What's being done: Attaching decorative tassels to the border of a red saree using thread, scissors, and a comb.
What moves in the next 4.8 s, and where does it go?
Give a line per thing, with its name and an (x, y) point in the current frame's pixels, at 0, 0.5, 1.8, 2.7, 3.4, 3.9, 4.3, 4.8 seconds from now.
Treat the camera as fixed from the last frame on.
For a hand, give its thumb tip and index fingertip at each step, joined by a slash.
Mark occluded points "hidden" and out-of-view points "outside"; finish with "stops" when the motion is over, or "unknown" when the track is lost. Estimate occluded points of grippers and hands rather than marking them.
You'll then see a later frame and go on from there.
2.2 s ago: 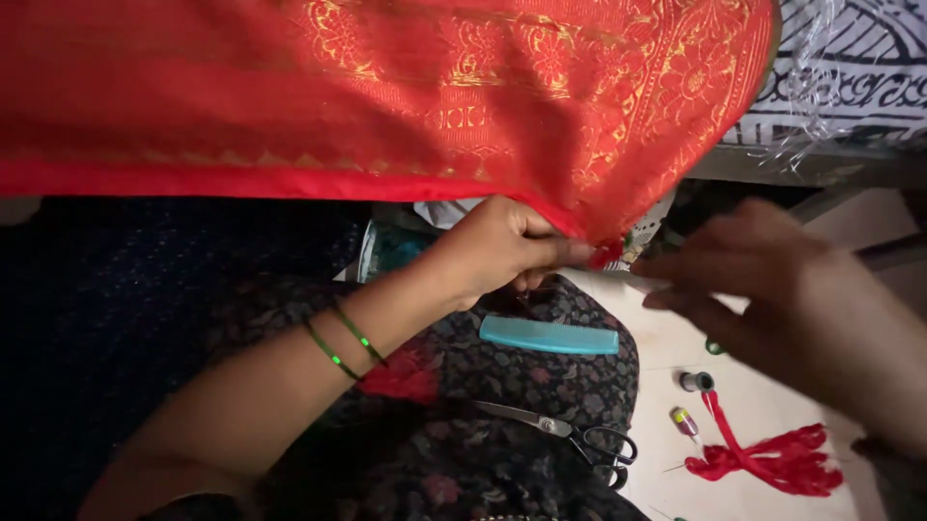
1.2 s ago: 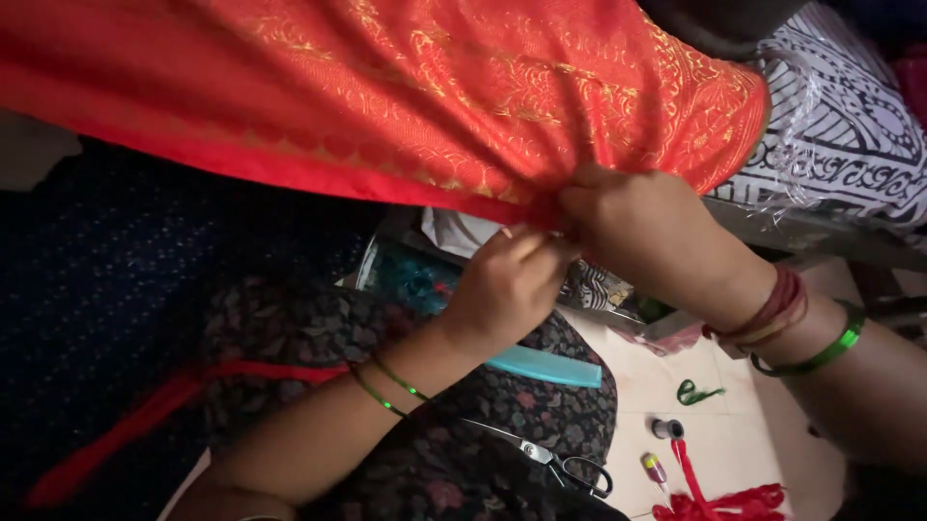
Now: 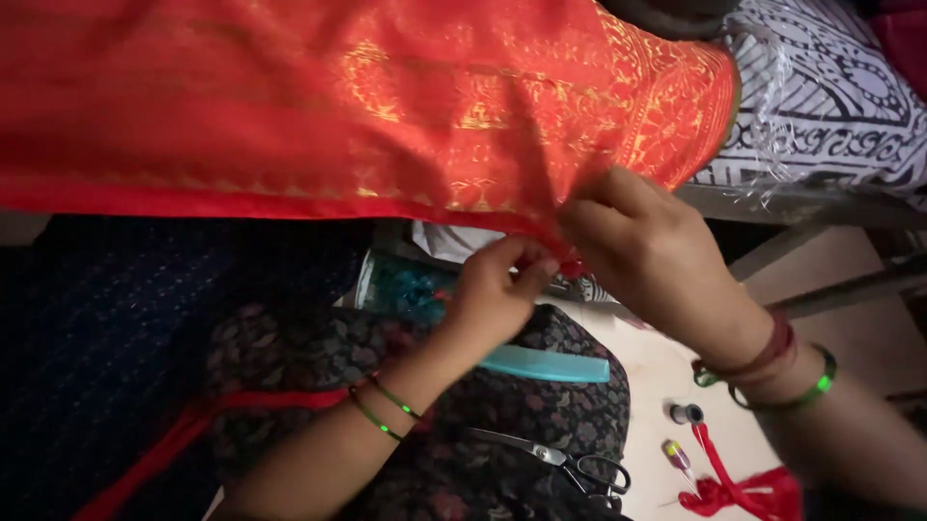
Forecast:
red saree with gold border: (398, 109) (381, 98) (403, 102) (407, 114) (401, 118) (415, 118) (419, 110) (410, 98)
left hand: (547, 265)/(542, 259) (537, 258)/(535, 252) (558, 257)/(542, 252) (557, 269)/(561, 261) (541, 267)/(537, 259) (560, 290)/(564, 287) (557, 293)/(550, 281) (545, 246)/(539, 245)
right hand: (568, 254)/(562, 232) (582, 279)/(556, 262) (566, 250)/(558, 254) (593, 276)/(587, 260) (575, 271)/(567, 246) (597, 239)/(602, 234) (590, 270)/(593, 262) (599, 266)/(577, 243)

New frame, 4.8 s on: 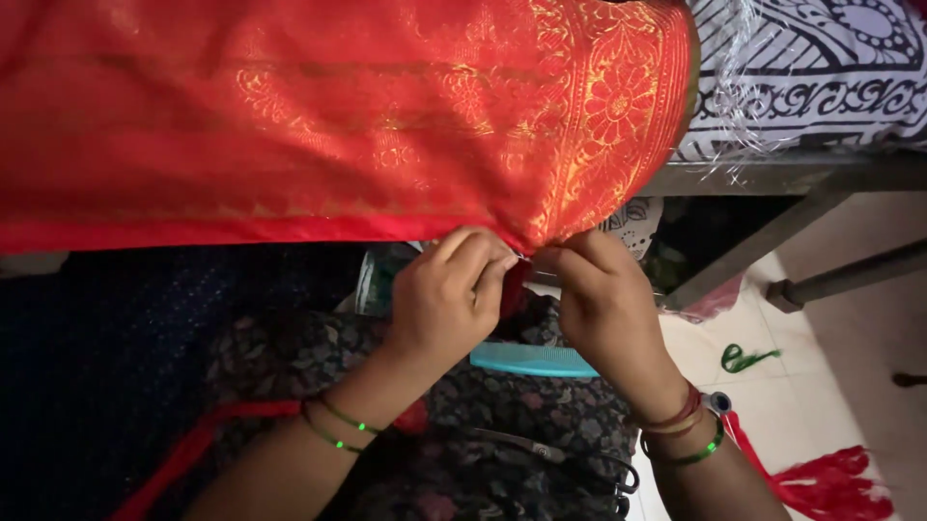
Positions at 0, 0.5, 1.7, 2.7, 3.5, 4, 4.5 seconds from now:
red saree with gold border: (355, 119) (351, 131) (358, 134) (347, 134) (388, 151) (380, 136) (373, 136)
black-handled scissors: (559, 457) (559, 457) (559, 457) (559, 457) (559, 457) (584, 475) (598, 414)
short red thread bundle: (513, 288) hidden (507, 316) (512, 303) (503, 308) (497, 303) (490, 297)
left hand: (507, 256)/(501, 255) (516, 254)/(517, 252) (519, 285)/(514, 276) (500, 257)/(497, 258) (514, 263)/(508, 265) (517, 246)/(513, 247) (498, 237)/(492, 241)
right hand: (566, 273)/(538, 251) (546, 284)/(533, 271) (543, 292)/(540, 272) (550, 276)/(562, 278) (577, 488)/(565, 463) (635, 517)/(627, 469) (634, 467)/(628, 457)

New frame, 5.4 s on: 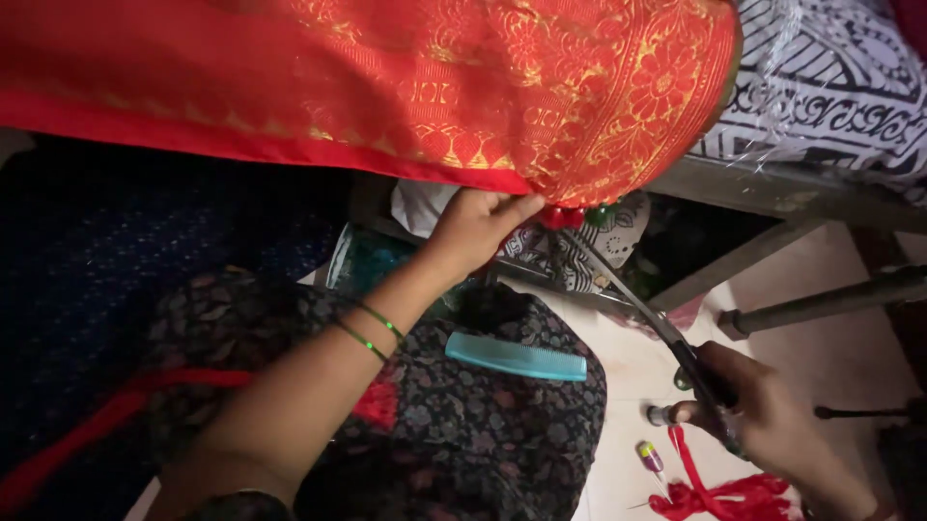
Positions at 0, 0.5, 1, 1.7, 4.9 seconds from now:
red saree with gold border: (406, 87) (405, 110) stops
black-handled scissors: (666, 333) (627, 263) (612, 260) (549, 440) (549, 440)
short red thread bundle: (508, 254) (514, 247) (510, 245) (408, 383) hidden
left hand: (539, 201)/(543, 194) (527, 220)/(537, 224) (515, 220)/(524, 226) (421, 434)/(430, 443) unknown
right hand: (672, 412)/(692, 381) (635, 328)/(676, 289) (628, 324)/(667, 300) (566, 419)/(548, 416) unknown

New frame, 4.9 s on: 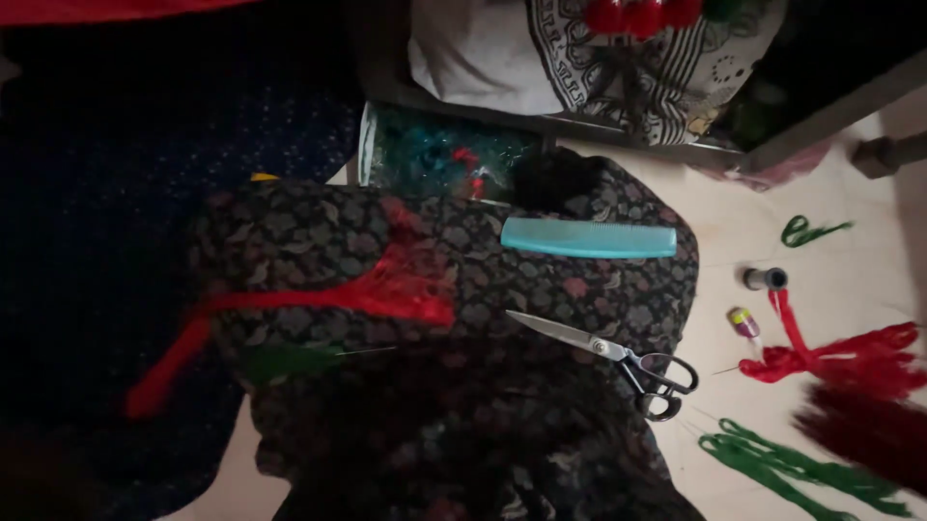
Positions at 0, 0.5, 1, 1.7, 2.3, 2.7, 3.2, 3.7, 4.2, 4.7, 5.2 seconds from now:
light blue comb: (589, 239) (589, 239) (589, 239) (589, 239) (731, 307) (633, 298) (663, 278) (634, 286) (705, 273) (702, 282) (608, 295)
short red thread bundle: hidden (736, 302) (613, 338) (523, 308) (890, 280) (629, 298) (615, 304) (613, 307) (610, 306) (609, 307) (604, 298)

